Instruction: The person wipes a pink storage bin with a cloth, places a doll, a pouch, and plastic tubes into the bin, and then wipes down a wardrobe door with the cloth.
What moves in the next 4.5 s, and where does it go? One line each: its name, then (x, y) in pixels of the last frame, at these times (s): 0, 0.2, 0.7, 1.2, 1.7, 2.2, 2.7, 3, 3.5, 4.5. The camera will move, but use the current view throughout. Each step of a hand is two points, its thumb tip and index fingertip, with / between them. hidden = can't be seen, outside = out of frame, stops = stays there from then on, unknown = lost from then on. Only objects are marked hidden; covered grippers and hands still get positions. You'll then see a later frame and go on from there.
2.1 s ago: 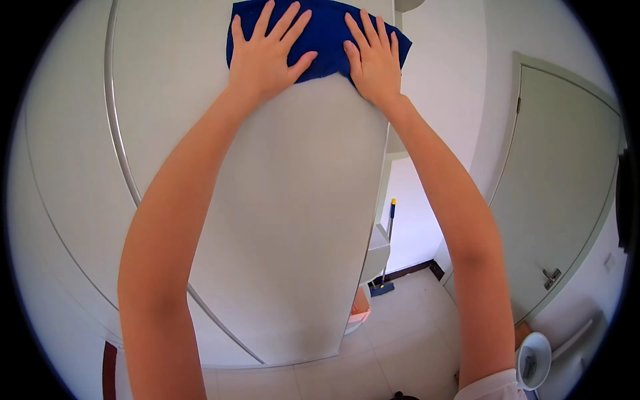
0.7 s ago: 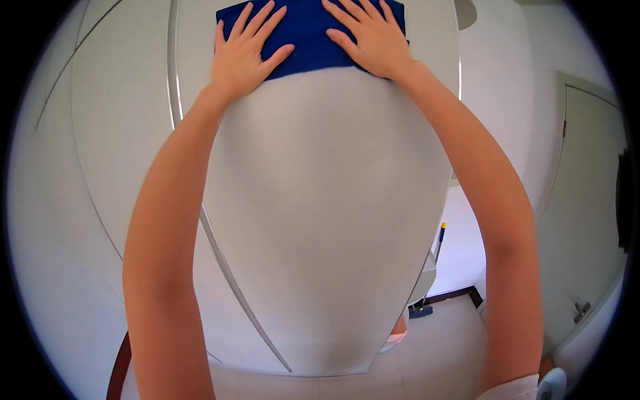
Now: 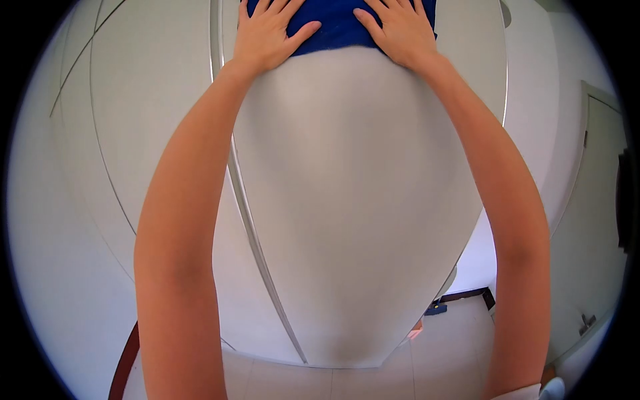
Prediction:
blue cleaning cloth: (336, 16) (333, 11) (323, 8) (327, 44) (337, 60) (340, 60) (366, 57) (377, 69) (397, 93) (415, 117)
left hand: (316, 27)/outside (312, 24)/outside (304, 21)/outside (313, 59)/(309, 18) (323, 75)/(318, 34) (332, 73)/(325, 30) (356, 69)/(344, 24) (362, 88)/(348, 45) (384, 108)/(384, 66) (400, 134)/(401, 92)
right hand: (359, 14)/outside (358, 11)/outside (348, 11)/outside (351, 50)/(349, 19) (362, 68)/(357, 36) (369, 64)/(360, 33) unknown

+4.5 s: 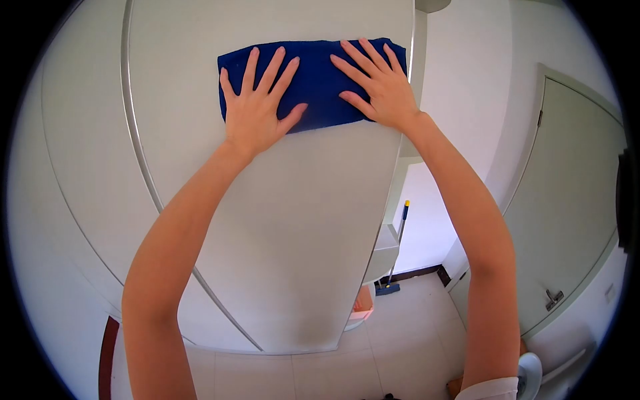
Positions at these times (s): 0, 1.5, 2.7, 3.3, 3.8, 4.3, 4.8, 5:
blue cleaning cloth: (315, 85) (337, 119) (339, 118) (338, 116) (337, 113) (335, 119) stops
left hand: (300, 105)/(298, 60) (321, 137)/(323, 97) (315, 136)/(328, 93) unknown

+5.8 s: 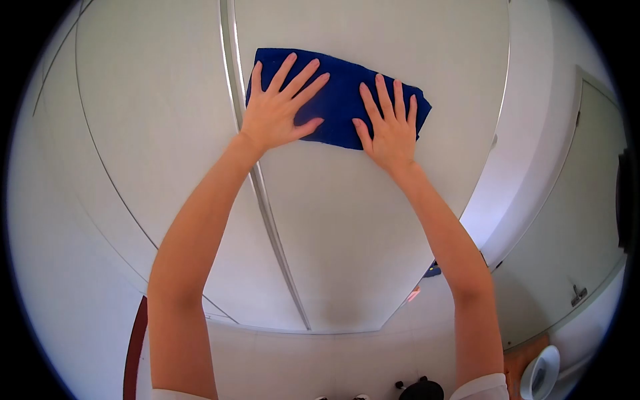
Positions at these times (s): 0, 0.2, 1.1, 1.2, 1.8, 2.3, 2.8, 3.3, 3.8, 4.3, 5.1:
blue cleaning cloth: (337, 102) (335, 104) (335, 119) (336, 119) (334, 129) (333, 132) (333, 129) (331, 131) (333, 134) (334, 132) (337, 138)
left hand: (319, 118)/(327, 76) (318, 121)/(322, 80) (318, 140)/(320, 98) (319, 141)/(319, 98) (324, 148)/(319, 108) (324, 150)/(316, 112) (319, 150)/(313, 113) (320, 153)/(311, 118) (324, 157)/(314, 121) (328, 156)/(317, 120) (327, 158)/(324, 122)
right hand: (356, 118)/(360, 85) (354, 118)/(359, 85) (357, 132)/(354, 98) (358, 136)/(353, 101) unknown

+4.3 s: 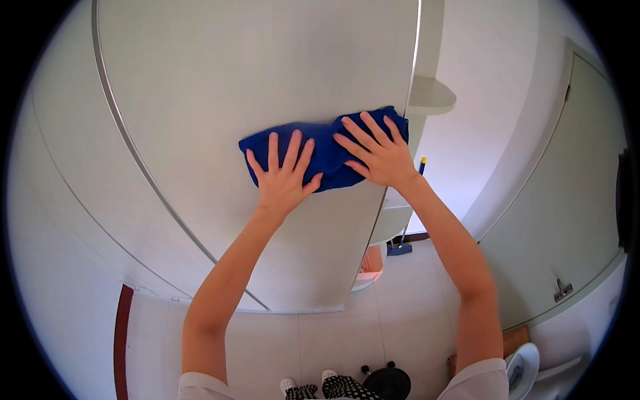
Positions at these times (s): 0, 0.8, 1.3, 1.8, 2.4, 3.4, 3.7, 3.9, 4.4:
left hand: (316, 172)/(309, 140) (317, 176)/(317, 144) (320, 178)/(322, 147) (316, 178)/(321, 149) (315, 176)/(321, 146) (316, 176)/(320, 144) (318, 173)/(325, 140) (316, 173)/(324, 140) (312, 167)/(320, 133)
right hand: (346, 161)/(334, 136) (341, 165)/(339, 141) (343, 168)/(342, 147) (344, 169)/(343, 148) (347, 163)/(342, 141) unknown

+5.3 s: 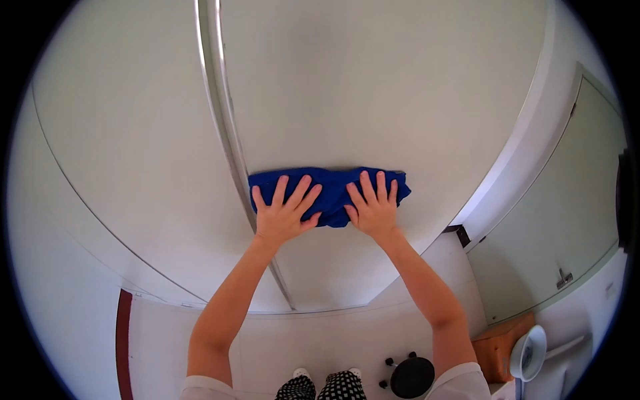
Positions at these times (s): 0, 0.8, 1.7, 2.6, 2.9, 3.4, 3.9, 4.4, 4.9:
blue cleaning cloth: (330, 197) (321, 201) (322, 199) (324, 186) (312, 192) (315, 198) (327, 203) (346, 200) (341, 214)
left hand: (315, 210)/(317, 185) (311, 216)/(300, 192) (313, 213)/(303, 188) (314, 202)/(319, 178) (298, 198)/(301, 185) (299, 199)/(295, 189) (316, 206)/(310, 197) unknown
right hand: (343, 204)/(346, 183) (341, 206)/(331, 187) (343, 203)/(335, 184) (345, 191)/(354, 169) (333, 193)/(336, 176) (328, 203)/(328, 188) (344, 207)/(346, 191) (363, 205)/(369, 191) (357, 216)/(362, 203)

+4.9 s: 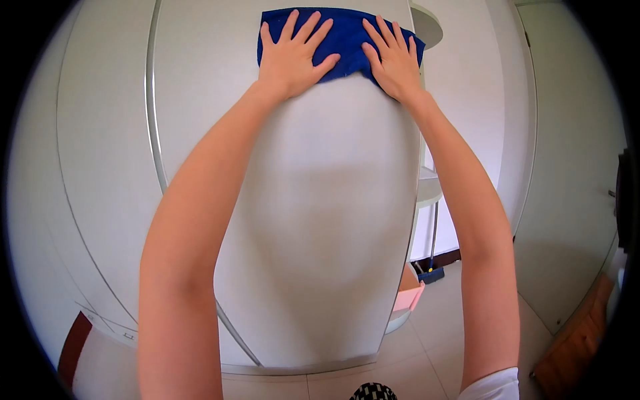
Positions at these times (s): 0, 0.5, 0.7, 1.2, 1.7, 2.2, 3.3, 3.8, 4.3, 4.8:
blue cleaning cloth: (342, 46) (329, 48) (325, 48) (308, 54) (305, 61) (313, 97) (272, 88) (299, 55) (299, 51) (298, 68)
left hand: (334, 56)/(330, 20) (320, 61)/(316, 24) unknown
right hand: (363, 47)/(363, 21) (351, 51)/(351, 25) (345, 51)/(346, 24) (325, 54)/(326, 28) (322, 60)/(326, 34) (331, 98)/(329, 71) (292, 86)/(285, 58) (323, 52)/(321, 24) (322, 53)/(320, 25) (323, 68)/(317, 41)

